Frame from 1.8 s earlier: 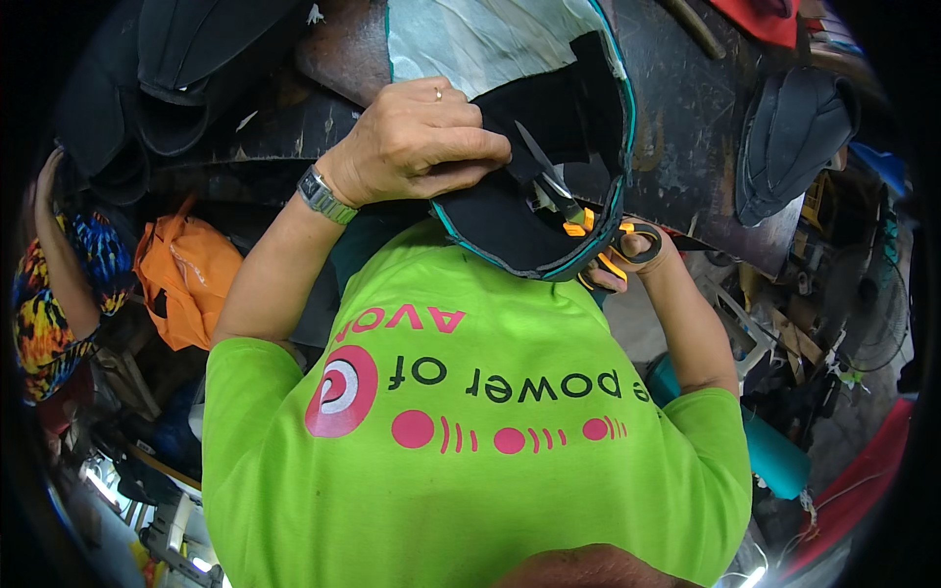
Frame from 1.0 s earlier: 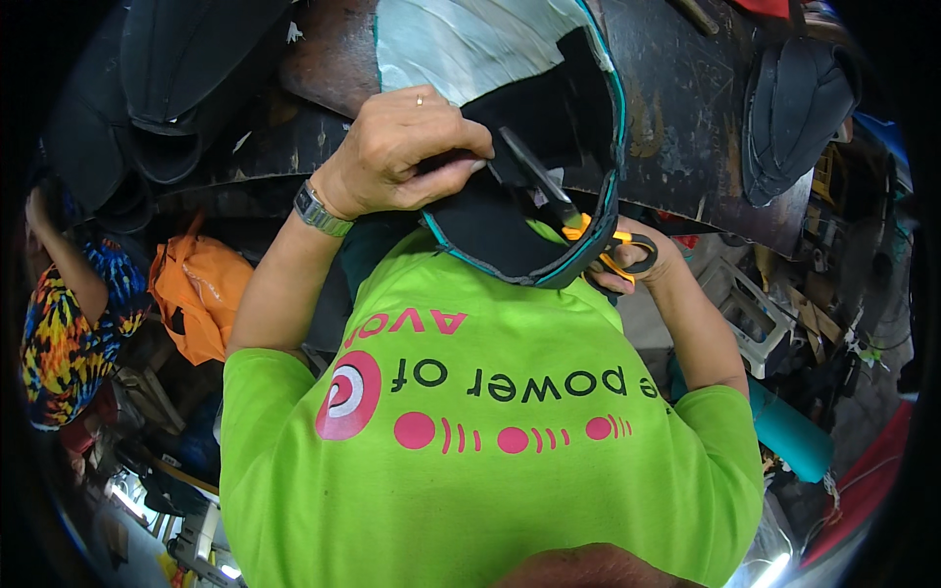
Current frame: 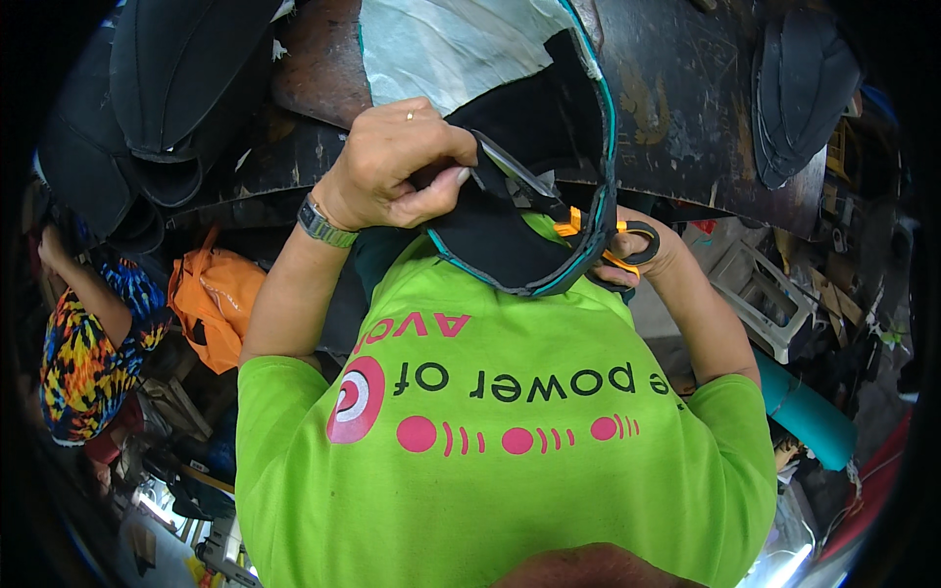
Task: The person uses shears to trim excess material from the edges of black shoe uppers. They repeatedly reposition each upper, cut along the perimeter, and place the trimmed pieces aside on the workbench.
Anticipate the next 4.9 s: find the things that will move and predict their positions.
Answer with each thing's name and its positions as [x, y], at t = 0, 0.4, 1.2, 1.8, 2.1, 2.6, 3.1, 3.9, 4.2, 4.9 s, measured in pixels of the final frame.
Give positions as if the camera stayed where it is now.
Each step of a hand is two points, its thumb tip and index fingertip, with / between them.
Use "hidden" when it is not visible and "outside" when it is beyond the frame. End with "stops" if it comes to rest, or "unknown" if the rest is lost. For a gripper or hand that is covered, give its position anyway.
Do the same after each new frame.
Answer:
orange and black shears: [565, 215] [578, 210] [566, 197] [618, 195] [673, 214] [597, 185] [574, 167] [554, 154] [549, 158] [545, 161]
black shoe upper with teal edge and white lining: [497, 121] [503, 97] [495, 98] [469, 50] [471, 27] [518, 9] [492, 2] [494, 4] [495, 6] [502, 6]
left hand: [451, 165]/[462, 157] [437, 119]/[438, 106] [435, 144]/[436, 132] [443, 53]/[434, 40] [484, 72]/[459, 33] [533, 29]/[496, 22] [506, 17]/[484, 38] [512, 18]/[492, 42] [507, 17]/[491, 42] [512, 29]/[492, 44]
right hand: [623, 238]/[584, 262] [640, 230]/[595, 264] [622, 222]/[578, 236] [632, 234]/[618, 230] [703, 264]/[664, 259] [660, 225]/[585, 257] [637, 186]/[566, 245] [627, 168]/[553, 226] [617, 176]/[549, 232] [598, 191]/[541, 237]

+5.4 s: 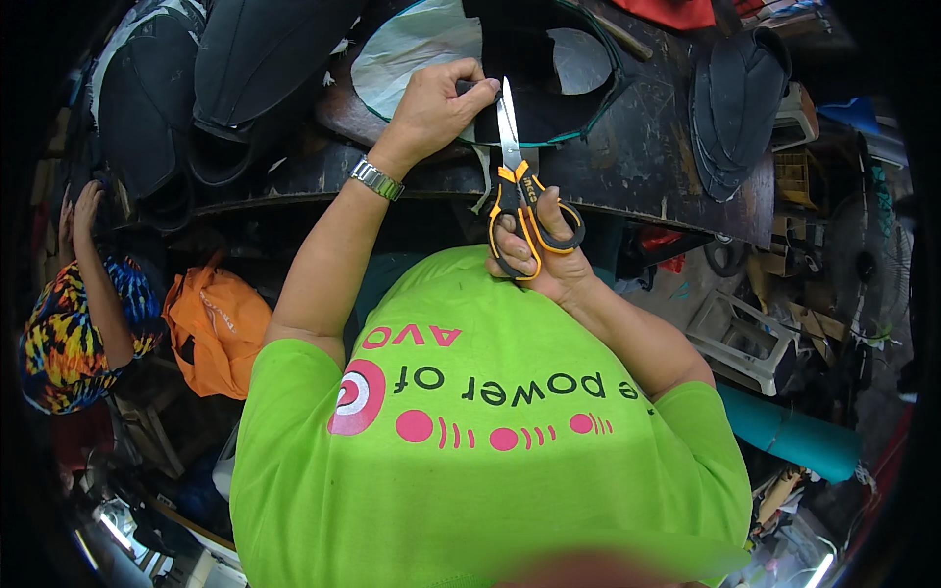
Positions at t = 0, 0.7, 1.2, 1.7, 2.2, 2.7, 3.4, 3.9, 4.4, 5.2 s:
orange and black shears: [513, 168] [552, 170] [546, 185] [556, 199] [549, 197] [567, 200] [558, 194] [563, 188] [579, 190] [575, 239]
black shoe upper with teal edge and white lining: [488, 66] [490, 62] [490, 74] [492, 76] [492, 77] [490, 80] [492, 81] [510, 81] [532, 131] [471, 162]
left hand: [494, 85]/[476, 98] [485, 196]/[455, 167] [504, 121]/[500, 103] [502, 96]/[494, 90] [494, 118]/[497, 91] [495, 121]/[504, 107] [493, 140]/[502, 120] [463, 41]/outside [489, 124]/[474, 50] [465, 45]/[453, 34]
right hand: [558, 185]/[508, 221] [570, 205]/[537, 230] [571, 213]/[542, 241] [586, 228]/[563, 257] [577, 222]/[559, 247] [597, 228]/[571, 255] [584, 223]/[564, 253] [576, 219]/[564, 231] [577, 225]/[590, 233] [576, 289]/[598, 273]

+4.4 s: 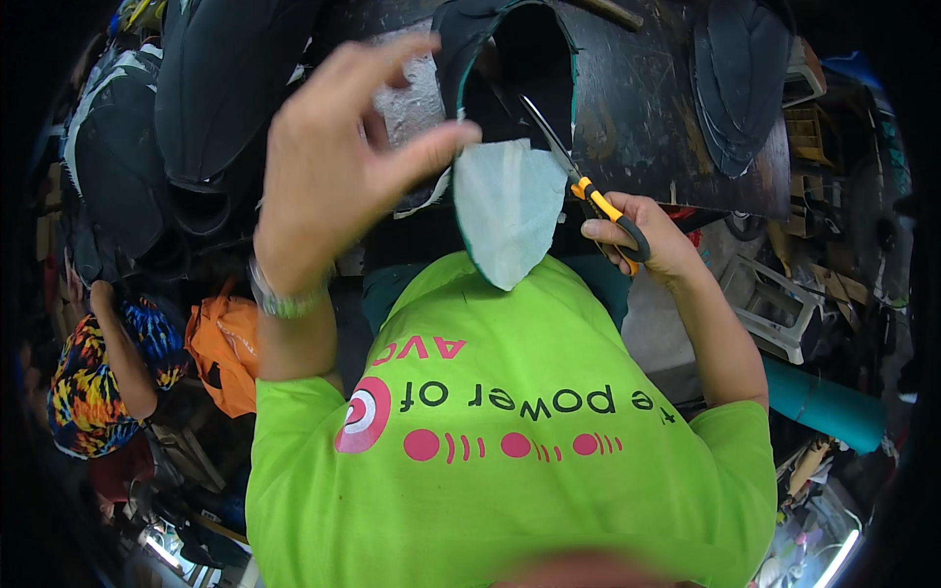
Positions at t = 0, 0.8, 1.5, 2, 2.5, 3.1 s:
orange and black shears: [579, 184] [580, 235] [552, 231] [568, 207] [564, 212] [572, 246]
black shoe upper with teal edge and white lining: [509, 140] [456, 172] [462, 176] [466, 177] [467, 178] [438, 158]
left hand: [460, 139]/[430, 57] [426, 47]/[413, 36] [451, 64]/[431, 37] [436, 65]/[413, 42] [436, 63]/[407, 45] [405, 258]/[419, 202]
right hand: [579, 223]/[595, 228] [584, 290]/[607, 269] [589, 263]/[571, 269] [602, 258]/[618, 230] [582, 262]/[609, 240] [599, 291]/[582, 280]

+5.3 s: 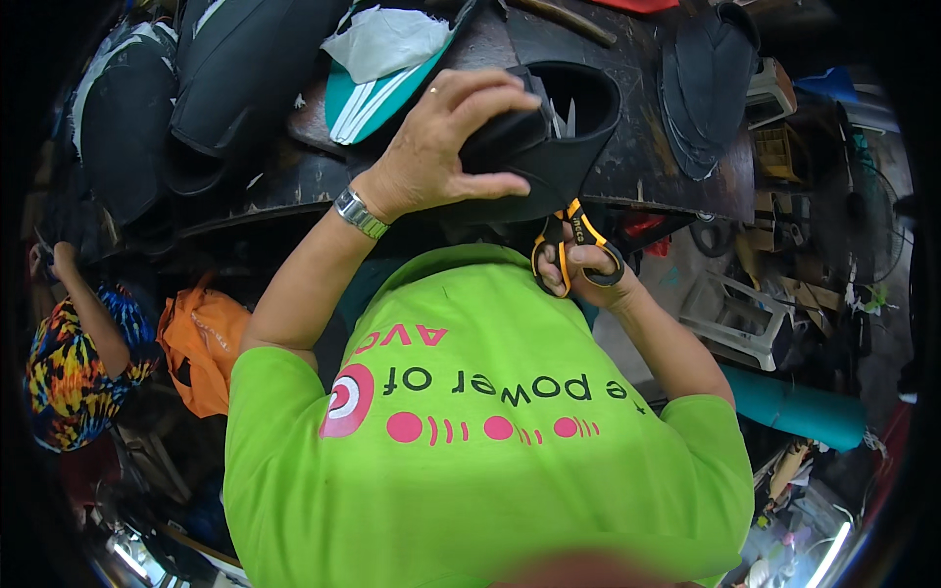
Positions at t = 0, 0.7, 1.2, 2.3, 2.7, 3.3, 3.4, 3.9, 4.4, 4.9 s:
orange and black shears: [566, 210] [575, 217] [567, 216] [578, 229] [577, 229] [579, 225] [580, 224] [580, 224] [583, 222] [597, 219]
left hand: [527, 176]/[535, 111] [510, 200]/[539, 142] [510, 203]/[535, 147] [510, 211]/[539, 154] unknown
right hand: [573, 253]/[543, 251] [574, 254]/[551, 259] [560, 245]/[541, 245] [555, 249]/[558, 252] [557, 253]/[562, 254] [551, 241]/[548, 235] [554, 243]/[551, 238] [550, 236]/[546, 234] [548, 233]/[541, 223] [599, 259]/[631, 249]

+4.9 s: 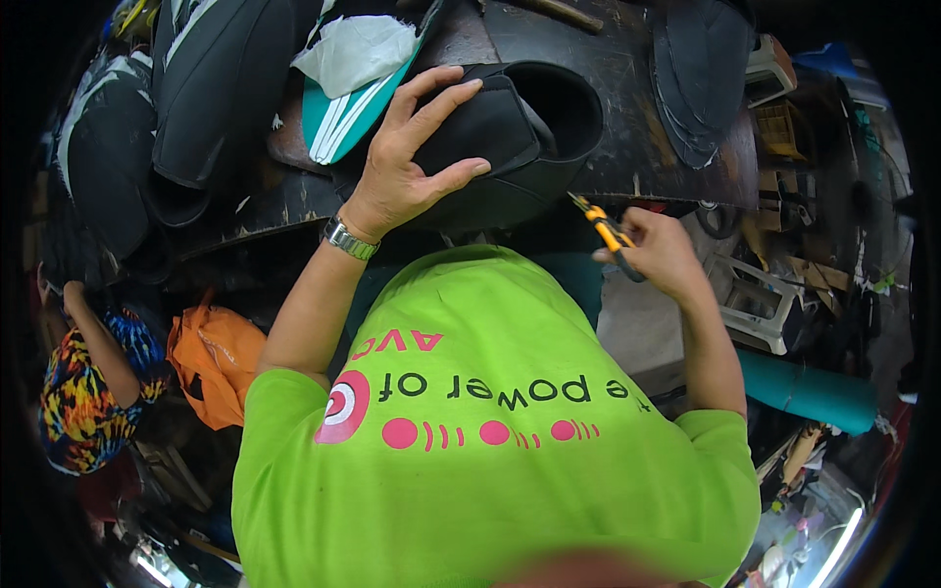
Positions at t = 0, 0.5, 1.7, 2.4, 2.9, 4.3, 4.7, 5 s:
orange and black shears: [594, 215] [641, 138] [627, 122] [627, 122] [627, 122] [625, 120] [626, 118] [643, 129]
black shoe upper with teal edge and white lining: [485, 147] [483, 143] [737, 39] [688, 47] [710, 53] stops
black shoe upper with white-striped teal inside: [360, 71] [360, 71] [360, 71] [360, 71] [350, 22] [444, 88] [454, 86] [466, 96]
left hand: [486, 167]/[484, 92] [464, 128]/[429, 49] [462, 151]/[468, 131] [467, 151]/[467, 131] [361, 69]/[355, 41] [441, 183]/[437, 145] [526, 130]/[526, 91] [530, 141]/[543, 112]
right hand: [597, 257]/[631, 244] [639, 175]/[668, 161] outside outside [656, 130]/[667, 96] [634, 161]/[649, 146] [648, 152]/[665, 135] [650, 174]/[648, 165]

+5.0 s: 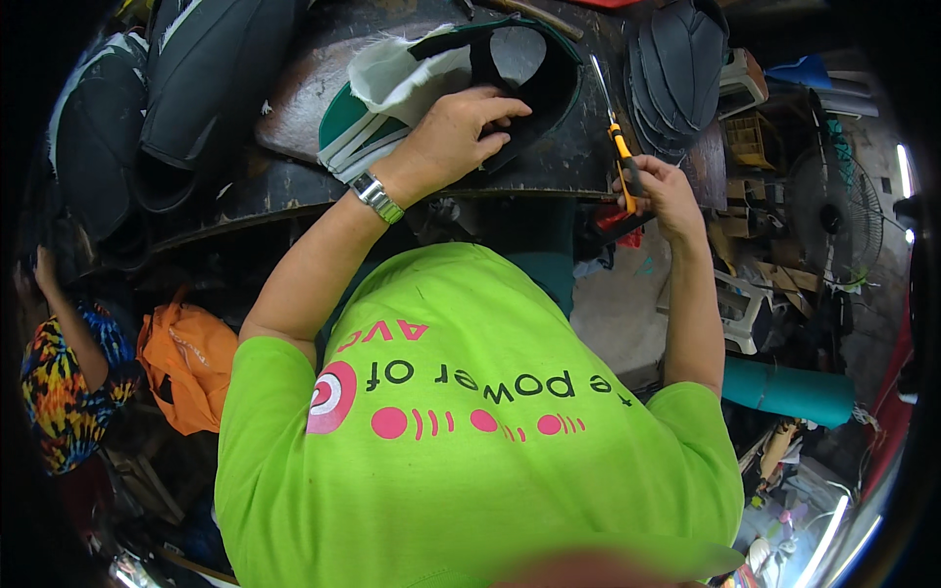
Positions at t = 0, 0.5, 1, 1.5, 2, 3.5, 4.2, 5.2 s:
orange and black shears: [616, 132] [566, 225] [624, 185] [476, 123] [586, 29] [440, 158] [438, 163] [446, 162]
black shoe upper with white-striped teal inside: [453, 91] [446, 88] [443, 83] [445, 73] [457, 111] [366, 89] [365, 92] [369, 101]
left hand: [509, 139]/[523, 111] [516, 126]/[515, 114] [497, 157]/[508, 102] [451, 155]/[457, 131] [406, 136]/[397, 121] [362, 110]/[374, 109] [362, 120]/[370, 125] [372, 138]/[363, 156]
right hand: [622, 174]/[620, 166] [611, 255]/[560, 258] [596, 236]/[606, 217] [544, 143]/[532, 100] [549, 94]/[559, 79] [426, 212]/[430, 199] [447, 215]/[422, 195] [432, 212]/[440, 207]

